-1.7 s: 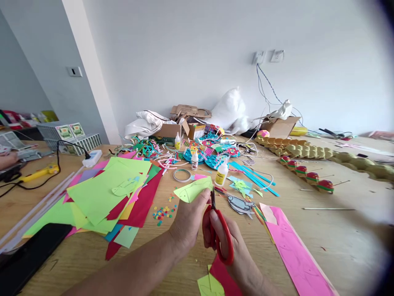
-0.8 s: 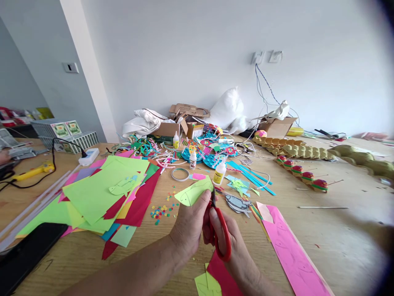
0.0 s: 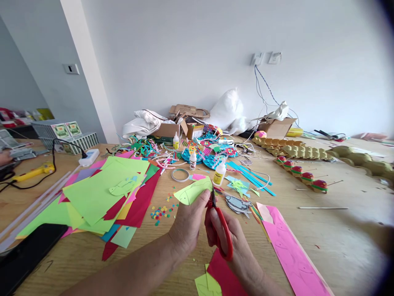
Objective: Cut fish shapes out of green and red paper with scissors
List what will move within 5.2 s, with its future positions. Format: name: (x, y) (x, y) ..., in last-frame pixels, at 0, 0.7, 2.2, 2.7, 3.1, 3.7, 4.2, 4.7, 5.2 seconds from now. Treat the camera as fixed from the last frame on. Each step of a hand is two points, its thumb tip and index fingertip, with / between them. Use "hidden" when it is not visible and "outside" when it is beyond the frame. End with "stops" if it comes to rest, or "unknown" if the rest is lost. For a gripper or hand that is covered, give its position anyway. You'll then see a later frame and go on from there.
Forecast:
green paper fish cutout: (193, 189) (191, 186) (193, 180) (193, 180) (193, 179) (193, 177) (191, 186) (184, 198) (193, 210)
left hand: (210, 190)/(212, 194) (208, 187)/(210, 187) (208, 187)/(210, 187) (210, 188)/(211, 189) (208, 189)/(211, 190) (208, 190)/(210, 191) (188, 176)/(188, 178) (189, 192)/(191, 196) (205, 196)/(202, 198)
right hand: (209, 206)/(207, 227) (206, 205)/(208, 228) (208, 208)/(210, 229) (208, 207)/(210, 228) (207, 209)/(210, 230) (206, 212)/(212, 230) (204, 215)/(213, 232) (202, 221)/(213, 238) (207, 211)/(213, 244)

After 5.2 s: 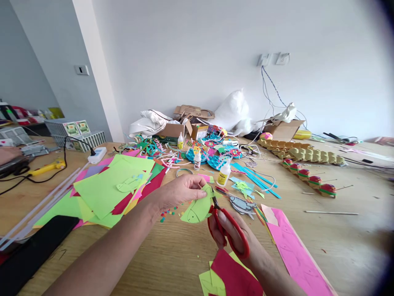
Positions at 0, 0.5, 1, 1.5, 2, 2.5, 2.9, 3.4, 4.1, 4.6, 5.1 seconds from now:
red-handled scissors: (224, 223) (225, 222) (227, 224) (226, 224) (227, 224) (227, 225) (227, 224) (228, 225) (230, 220) (244, 207) (230, 221)
green paper fish cutout: (199, 207) (203, 208) (203, 211) (201, 211) (203, 212) (202, 214) (201, 214) (206, 211) (200, 210) (208, 222) (191, 204)
left hand: (211, 194)/(208, 196) (213, 189)/(205, 197) (214, 191)/(204, 197) (210, 191)/(202, 198) (212, 190)/(203, 196) (212, 194)/(204, 199) (212, 194)/(204, 199) (215, 192)/(207, 199) (211, 192)/(203, 198) (219, 207)/(215, 212) (211, 193)/(203, 197)
right hand: (213, 209)/(218, 241) (215, 209)/(218, 241) (216, 211)/(222, 241) (215, 211)/(221, 241) (216, 211)/(222, 242) (216, 213)/(221, 240) (213, 212)/(222, 240) (216, 212)/(221, 237) (222, 207)/(223, 232) (220, 209)/(224, 207) (215, 211)/(221, 229)

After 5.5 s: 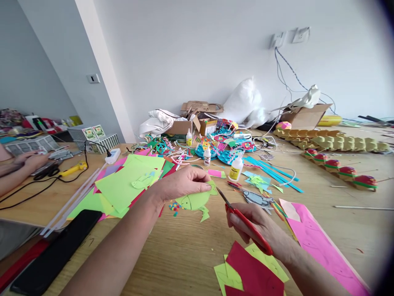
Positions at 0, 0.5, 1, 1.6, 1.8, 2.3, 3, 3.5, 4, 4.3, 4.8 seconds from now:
red-handled scissors: (240, 219) (239, 223) (238, 224) (235, 225) (234, 225) (233, 224) (240, 219) (241, 220) (242, 221) stops
green paper fish cutout: (195, 198) (193, 200) (192, 201) (191, 201) (191, 202) (190, 201) (204, 198) (217, 203) (217, 205) (219, 204) (222, 205)
left hand: (213, 190)/(208, 194) (208, 192)/(208, 198) (207, 193)/(206, 199) (206, 195)/(203, 202) (205, 196)/(202, 202) (206, 194)/(203, 197) (221, 183)/(214, 185) (227, 184)/(222, 187) stops
right hand: (223, 215)/(239, 231) (225, 221)/(241, 235) (222, 220)/(240, 235) (219, 226)/(241, 236) (218, 224)/(240, 236) (220, 222)/(238, 234) (223, 211)/(230, 226) (228, 206)/(232, 228) (223, 215)/(231, 227) (220, 214)/(233, 231) (222, 209)/(232, 228)

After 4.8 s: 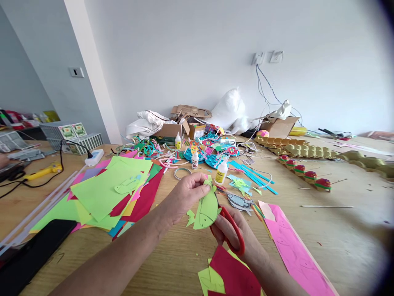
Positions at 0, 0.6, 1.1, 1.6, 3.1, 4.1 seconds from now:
green paper fish cutout: (207, 209) (208, 208) (205, 209) (202, 211) (196, 212) (188, 212)
left hand: (214, 187)/(209, 191) (214, 186)/(208, 192) (213, 186)/(207, 193) (213, 190)/(207, 194) (210, 192)/(202, 196) (205, 196)/(197, 199)

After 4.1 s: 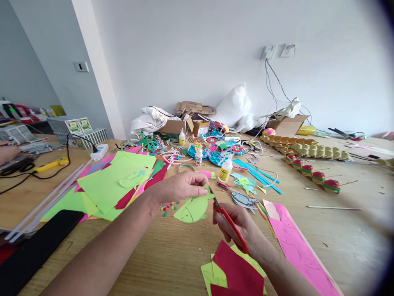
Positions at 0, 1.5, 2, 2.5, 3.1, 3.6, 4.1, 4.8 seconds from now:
red-handled scissors: (227, 220) (225, 220) (235, 204) (261, 196) (234, 217) (232, 220) (232, 220) (233, 217)
green paper fish cutout: (193, 208) (187, 203) (199, 213) (224, 179) (197, 167) (199, 168) (199, 168) (203, 172)
left hand: (210, 193)/(203, 195) (203, 197)/(196, 195) (207, 211)/(209, 210) (217, 174)/(211, 173) (211, 174)/(207, 179) (214, 174)/(211, 176) (214, 175)/(214, 177) (218, 179)/(221, 180)
right hand: (211, 212)/(219, 226) (208, 215)/(221, 232) (215, 205)/(219, 203) (240, 188)/(246, 190) (226, 201)/(221, 224) (221, 203)/(214, 229) (223, 202)/(214, 225) (223, 201)/(217, 224)

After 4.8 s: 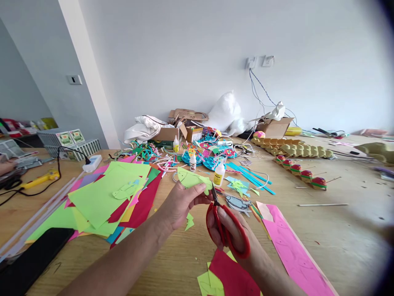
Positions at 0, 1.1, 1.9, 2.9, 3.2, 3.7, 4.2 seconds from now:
left hand: (208, 185)/(210, 186) (207, 185)/(210, 188) (204, 187)/(208, 189) (201, 189)/(202, 192) (203, 189)/(200, 190) (204, 193)/(202, 193) (200, 194)/(199, 196)
right hand: (213, 206)/(210, 231) (212, 207)/(211, 230) (210, 208)/(214, 234) (204, 212)/(210, 232) (205, 210)/(209, 232) (206, 212)/(209, 234) (203, 214)/(209, 236)

